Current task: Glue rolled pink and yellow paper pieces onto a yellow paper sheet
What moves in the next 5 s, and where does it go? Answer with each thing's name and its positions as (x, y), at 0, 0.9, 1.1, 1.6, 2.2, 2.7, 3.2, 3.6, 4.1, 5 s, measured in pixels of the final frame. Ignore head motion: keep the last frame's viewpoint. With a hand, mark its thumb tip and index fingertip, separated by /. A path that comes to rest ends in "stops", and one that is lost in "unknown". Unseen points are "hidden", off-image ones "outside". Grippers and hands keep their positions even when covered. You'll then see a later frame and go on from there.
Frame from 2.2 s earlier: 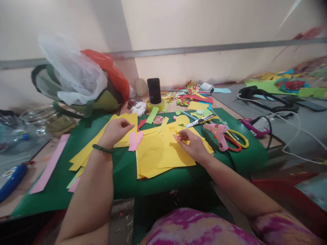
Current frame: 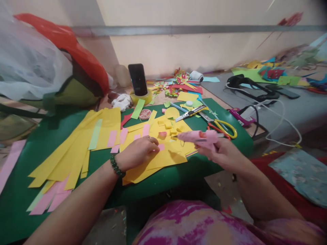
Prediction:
pink glue gun: (202, 138) (180, 143) (180, 144) (196, 132) (209, 122) (220, 127) stops
short pink paper strip: (161, 147) (160, 147) (160, 148) (161, 148) (157, 148) (157, 148) (154, 144) (155, 142) (153, 140) (162, 143)
left hand: (155, 150)/(158, 157) (155, 151)/(156, 157) (155, 150)/(156, 157) (156, 150)/(157, 156) (155, 150)/(152, 147) (152, 151)/(151, 149) (152, 152)/(153, 145) (155, 144)/(149, 144) (154, 141)/(147, 145) (164, 143)/(161, 149)
right hand: (196, 149)/(191, 144) (179, 152)/(172, 150) (179, 152)/(169, 147) unknown

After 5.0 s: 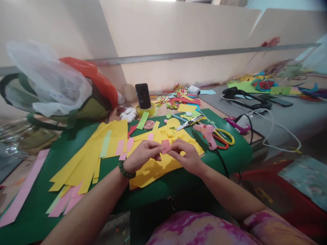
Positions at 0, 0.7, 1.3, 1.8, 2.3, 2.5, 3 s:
short pink paper strip: (166, 148) (166, 148) (169, 152) (187, 134) (183, 133) stops
left hand: (167, 148)/(164, 154) (167, 150)/(166, 157) (169, 153)/(169, 160) (144, 137)/(143, 137) (150, 141)/(148, 140) (147, 137)/(147, 139) (147, 132)/(143, 135)
right hand: (167, 151)/(168, 154) (165, 148)/(173, 151) (167, 150)/(170, 140) (186, 133)/(188, 124) (187, 136)/(183, 126) (190, 134)/(187, 125) (183, 142)/(182, 140)

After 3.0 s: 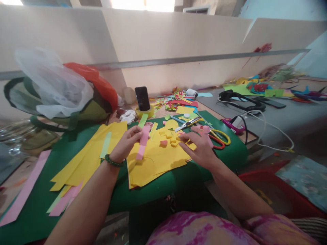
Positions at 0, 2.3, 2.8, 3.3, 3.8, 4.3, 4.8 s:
pink glue gun: (204, 131) hidden (180, 156) (194, 142) (204, 132) stops
short pink paper strip: (145, 135) (157, 158) (157, 159) (157, 159) (151, 134) (153, 139) (157, 140)
left hand: (146, 132)/(143, 135) (158, 159)/(154, 164) (158, 159)/(154, 165) (159, 159)/(155, 163) (149, 138)/(145, 140) (155, 140)/(150, 141) (162, 142)/(161, 147)

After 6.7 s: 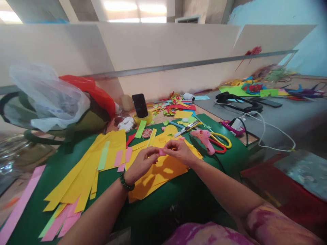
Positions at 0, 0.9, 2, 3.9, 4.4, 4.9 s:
pink glue gun: (203, 137) (203, 137) (203, 137) (198, 117) (188, 139) (179, 158)
short pink paper strip: (162, 152) (181, 134) hidden (188, 141) stops
short pink paper strip: (140, 158) (140, 158) (140, 156) (163, 164) (167, 163) (160, 164)
left hand: (159, 155)/(162, 157) (137, 143)/(136, 145) (146, 156)/(141, 157) (162, 166)/(153, 172) (164, 167)/(156, 171) (160, 167)/(155, 173)
right hand: (161, 150)/(164, 151) (182, 135)/(183, 137) (178, 148)/(176, 144) (189, 129)/(193, 131) unknown

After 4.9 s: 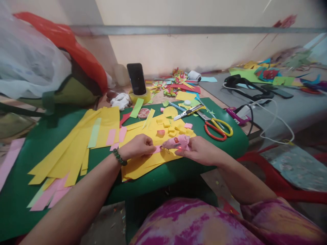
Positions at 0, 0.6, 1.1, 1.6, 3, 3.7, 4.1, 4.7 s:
pink glue gun: (177, 143) (178, 145) (193, 140) (207, 115) (207, 122) stops
short pink paper strip: (157, 149) (157, 150) (157, 150) (141, 133) (162, 138) (162, 140) (163, 142) (164, 143)
left hand: (156, 150)/(150, 155) (155, 151)/(149, 156) (156, 151)/(148, 156) (145, 132)/(139, 133) (161, 142)/(158, 149) (160, 142)/(159, 150) (160, 143)/(159, 151) (164, 144)/(164, 150)
right hand: (174, 151)/(193, 158) (174, 153)/(196, 155) (188, 151)/(188, 153) (201, 118)/(206, 123) (161, 139)/(170, 141) (160, 141)/(163, 137) (160, 140)/(163, 145) (161, 139)/(165, 144)

